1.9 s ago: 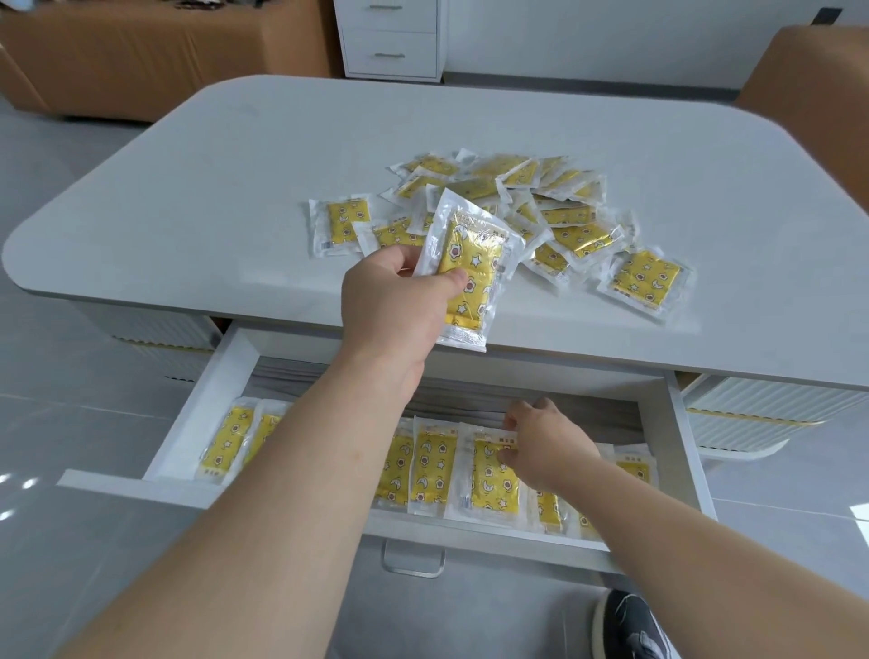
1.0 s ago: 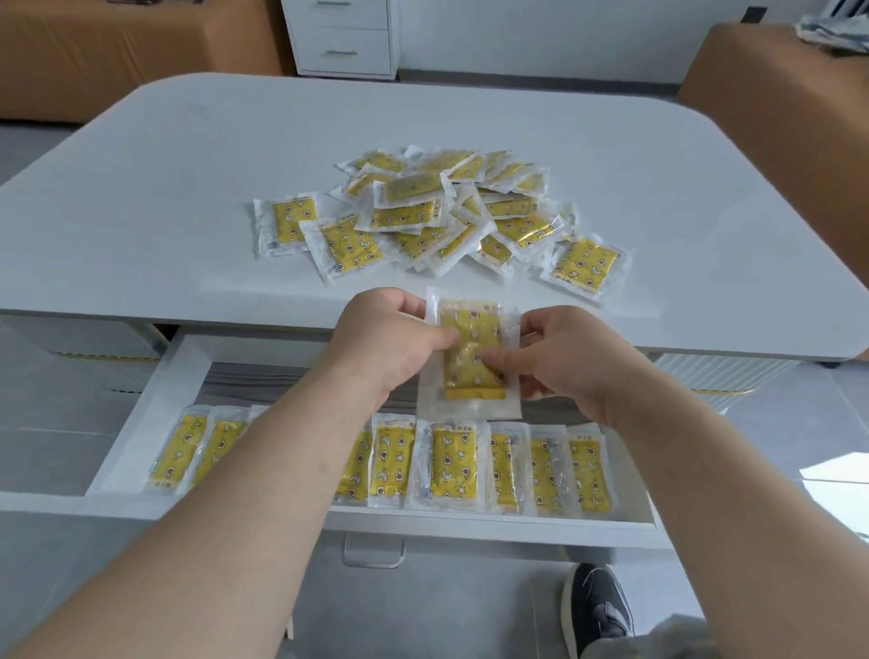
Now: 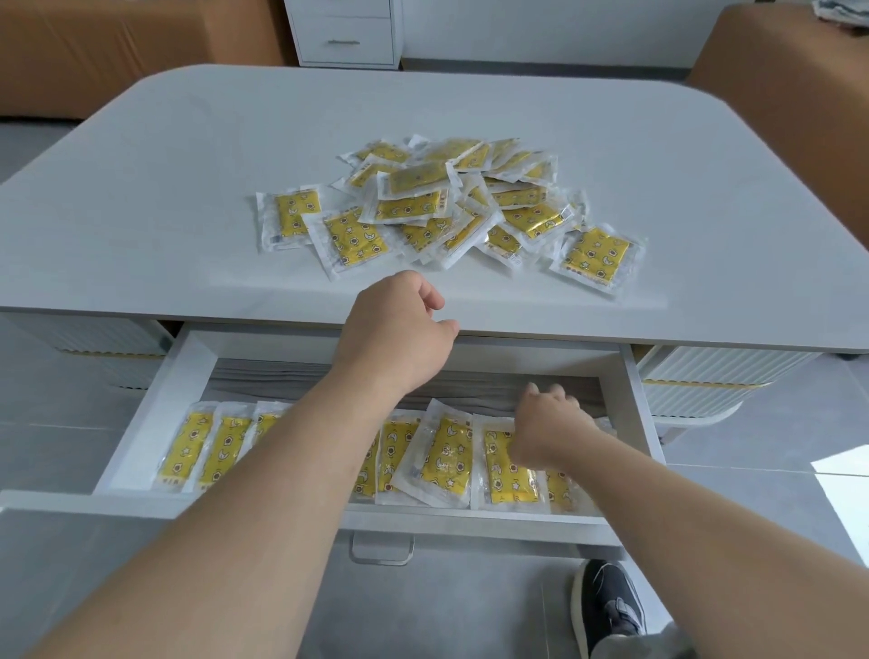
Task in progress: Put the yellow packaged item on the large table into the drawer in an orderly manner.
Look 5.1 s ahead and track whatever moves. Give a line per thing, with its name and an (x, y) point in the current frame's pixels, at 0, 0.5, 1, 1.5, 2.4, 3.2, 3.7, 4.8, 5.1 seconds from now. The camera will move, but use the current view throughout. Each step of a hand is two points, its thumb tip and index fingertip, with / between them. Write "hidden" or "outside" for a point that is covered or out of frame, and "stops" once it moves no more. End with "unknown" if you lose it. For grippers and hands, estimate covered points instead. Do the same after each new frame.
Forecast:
yellow packet in clear wrapper: (354, 236) (354, 236) (354, 236) (354, 236) (356, 234) (425, 307) (428, 309) (453, 327) (469, 382)
yellow packet in clear wrapper: (597, 255) (597, 255) (597, 255) (597, 255) (600, 255) (532, 311) (532, 309) (538, 338) (578, 448)
left hand: (452, 316)/(438, 301) (443, 315)/(433, 303) (431, 318)/(419, 307) (421, 307)/(404, 286) (420, 289)/(373, 260) (416, 322)/(425, 307) (428, 323)/(416, 248) (427, 311)/(433, 282) (452, 351)/(465, 339)
right hand: (526, 447)/(529, 403) (431, 436)/(443, 396) (436, 452)/(464, 413) (445, 373)/(467, 379) (546, 290)/(577, 288) (532, 319)/(530, 303) (515, 316)/(545, 245) (543, 329)/(542, 321) (577, 437)/(560, 408)

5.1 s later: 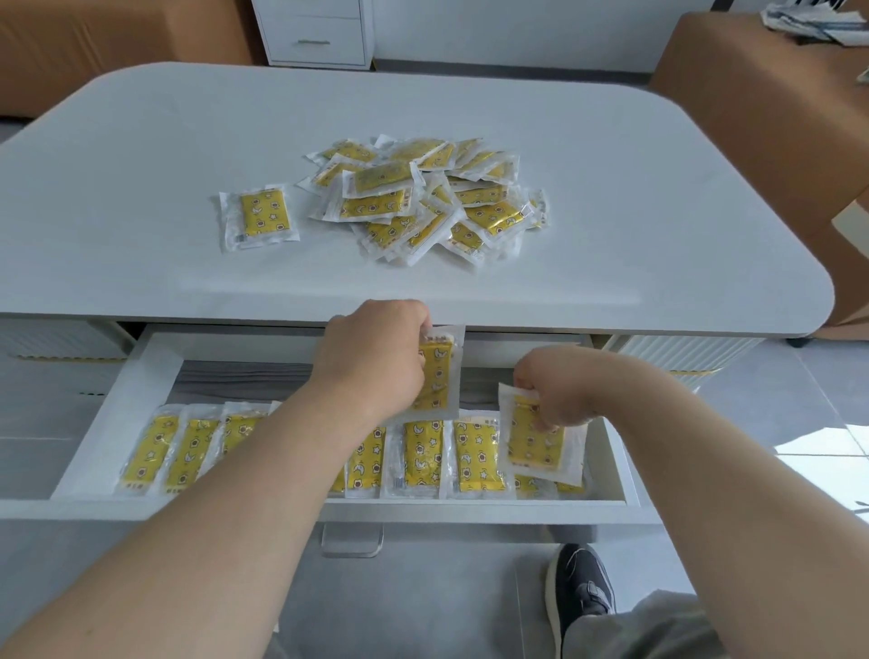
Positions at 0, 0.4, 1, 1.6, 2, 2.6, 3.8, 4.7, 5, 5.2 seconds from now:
yellow packet in clear wrapper: (429, 374) (426, 383) (448, 394) (560, 453) (557, 457) (567, 458) stops
yellow packet in clear wrapper: (538, 435) (519, 460) (511, 466) (511, 466) (511, 466) (511, 466) (511, 466) (511, 466) (511, 466) hidden
yellow packet in clear wrapper: (263, 212) (263, 212) (263, 212) (263, 212) (263, 212) (263, 212) (294, 251) (380, 319) (433, 371) (445, 401)
yellow packet in clear wrapper: (426, 231) (426, 231) (426, 231) (426, 231) (426, 231) (426, 231) (450, 236) (477, 347) (535, 446) (524, 458)
left hand: (414, 345)/(426, 333) (399, 356)/(424, 338) (428, 368)/(445, 326) (424, 386)/(450, 335) (418, 389)/(443, 341) (403, 291)/(396, 272) (338, 267)/(308, 274) (383, 302)/(361, 261) (432, 343)/(430, 315) (451, 373)/(450, 353)
right hand: (538, 424)/(522, 398) (514, 464)/(506, 408) (461, 423)/(463, 367) (547, 432)/(533, 408) (567, 430)/(550, 414) (484, 348)/(467, 352) (463, 235)/(482, 231) (500, 320)/(480, 297) (542, 406)/(522, 410) (528, 431)/(518, 418)

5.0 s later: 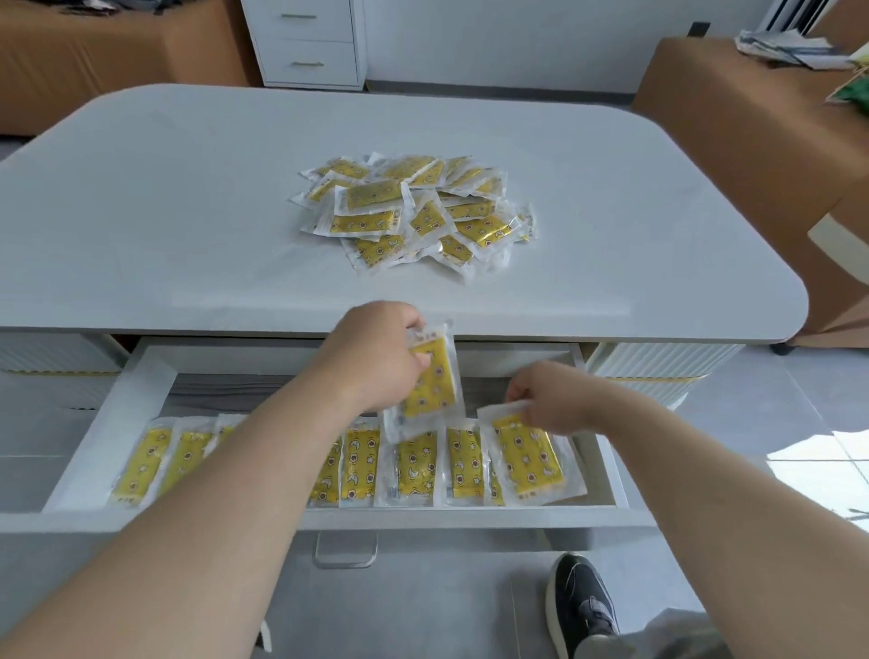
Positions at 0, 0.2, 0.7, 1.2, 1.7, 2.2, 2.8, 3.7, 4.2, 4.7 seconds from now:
yellow packet in clear wrapper: (425, 379) (437, 408) (451, 434) (479, 458) stops
yellow packet in clear wrapper: (365, 221) (365, 221) (365, 221) (365, 221) (365, 221) (365, 221) (364, 221) (390, 287) (397, 305) (399, 301)
yellow packet in clear wrapper: (485, 230) (485, 230) (485, 230) (485, 230) (485, 230) (485, 230) (485, 230) (481, 236) (492, 273) (516, 307)
left hand: (424, 352)/(422, 324) (442, 380)/(442, 361) (450, 413)/(457, 387) (479, 439)/(485, 411) (483, 434)/(468, 390) (390, 260)/(369, 235) (390, 251)/(357, 218) (394, 290)/(375, 294) (404, 311)/(375, 291) (411, 322)/(380, 276)
right hand: (532, 413)/(513, 417) (519, 438)/(509, 426) (517, 455)/(511, 403) (558, 405)/(534, 397) (543, 367)/(552, 375) (507, 260)/(498, 246) (499, 240)/(499, 232) (464, 287)/(479, 255) (483, 284)/(496, 286) (507, 313)/(541, 253)

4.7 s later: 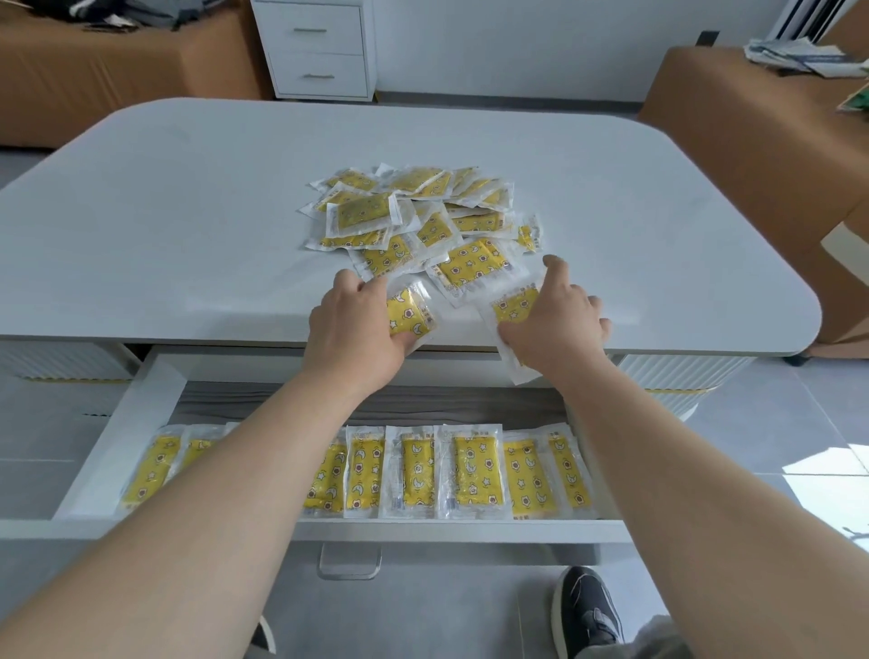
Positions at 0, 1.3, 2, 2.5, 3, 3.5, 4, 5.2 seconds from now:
yellow packet in clear wrapper: (405, 312) (348, 438) (376, 468) stops
yellow packet in clear wrapper: (521, 319) (438, 473) stops
yellow packet in clear wrapper: (387, 254) (387, 254) (387, 254) (387, 254) (386, 252) (382, 304) (387, 326) (309, 471)
yellow packet in clear wrapper: (471, 262) (471, 262) (471, 262) (471, 262) (470, 260) (466, 302) (464, 321) (361, 391)
left hand: (417, 333)/(386, 287) (352, 417)/(351, 401) (383, 451)/(373, 426) (389, 437)/(370, 389) (403, 305)/(389, 264) (386, 308)/(367, 314) (393, 340)/(362, 276) (320, 493)/(281, 445)
right hand: (513, 324)/(547, 265) (439, 465)/(448, 426) (461, 412)/(451, 407) (444, 397)/(450, 395) (434, 310)/(453, 278) (461, 297)/(469, 307) (447, 325)/(488, 277) (358, 390)/(366, 359)

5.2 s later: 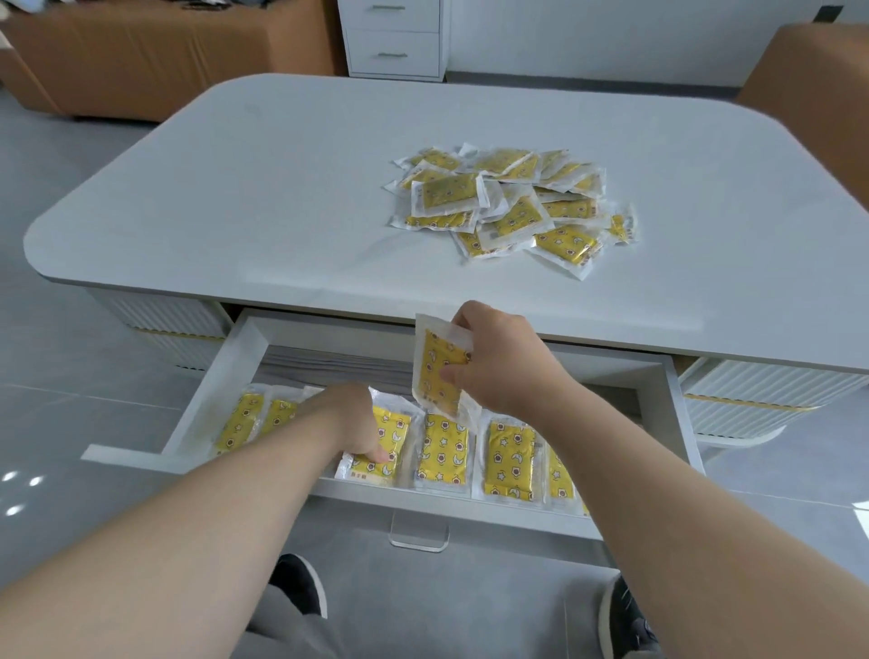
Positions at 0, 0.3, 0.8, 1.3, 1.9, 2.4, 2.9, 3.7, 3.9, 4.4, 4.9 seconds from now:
yellow packet in clear wrapper: (444, 370) (435, 387) (341, 431) (349, 440) stops
yellow packet in clear wrapper: (448, 190) (448, 190) (448, 190) (448, 190) (448, 190) (454, 212) (437, 258) (378, 298) (371, 304) (315, 438) (314, 444)
yellow packet in clear wrapper: (568, 243) (568, 243) (568, 243) (568, 243) (566, 239) (541, 270) (517, 284) (442, 288) (436, 290) (379, 339) (347, 380)
yellow packet in clear wrapper: (439, 219) (439, 219) (439, 219) (439, 219) (438, 217) (423, 225) (430, 235) stops
left hand: (392, 463)/(356, 414) (368, 433)/(313, 405) (289, 324)/(270, 333) (332, 281)/(332, 276) (459, 256)/(451, 222) (460, 253)/(444, 227) (443, 265)/(414, 273) (410, 298)/(358, 282) (383, 302)/(355, 269) (316, 428)/(329, 388) (255, 400)/(250, 362)
right hand: (443, 368)/(454, 339) (448, 374)/(444, 355) (342, 423)/(358, 380) (330, 386)/(363, 361) (529, 277)/(550, 250) (551, 290)/(554, 272) (504, 292)/(543, 279) (453, 282)/(450, 281) (447, 288)/(445, 278) (387, 338)/(398, 317) (372, 367)/(378, 353)

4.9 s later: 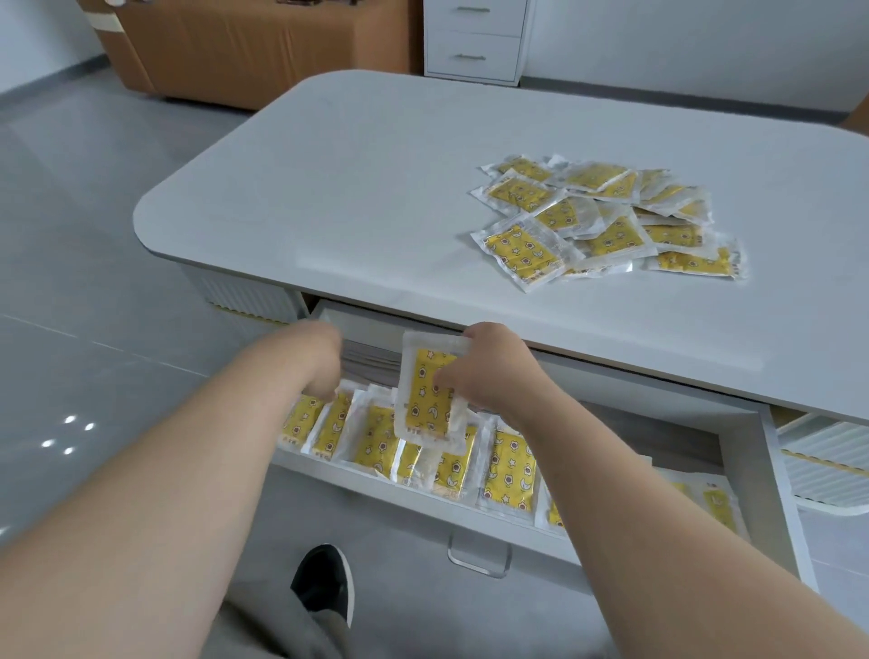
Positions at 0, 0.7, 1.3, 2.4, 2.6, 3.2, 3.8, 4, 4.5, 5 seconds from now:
yellow packet in clear wrapper: (432, 390) (329, 423) (353, 415) (353, 415) (353, 415) (353, 415) (353, 415) (353, 415) hidden hidden
yellow packet in clear wrapper: (521, 253) (521, 253) (521, 253) (514, 289) (498, 294) (340, 372) (330, 409) (330, 409) (308, 414) hidden
yellow packet in clear wrapper: (614, 238) (614, 238) (614, 238) (619, 285) (603, 278) (423, 322) (399, 398) (388, 406) (353, 417) (354, 425)
left hand: (331, 394)/(327, 355) (307, 304)/(310, 299) (412, 263)/(429, 250) (514, 308)/(503, 298) (508, 314)/(488, 276) (315, 358)/(325, 361) (300, 396)/(314, 391) (300, 407)/(345, 373) (278, 369)/(313, 343) (351, 285)/(382, 263)
right hand: (451, 377)/(456, 363) (364, 412)/(368, 383) (486, 326)/(477, 320) (630, 289)/(682, 291) (622, 290)/(628, 294) (454, 300)/(456, 275) (411, 374)/(416, 369) (401, 379)/(409, 380) (366, 389)/(372, 387) (415, 384)/(403, 374)

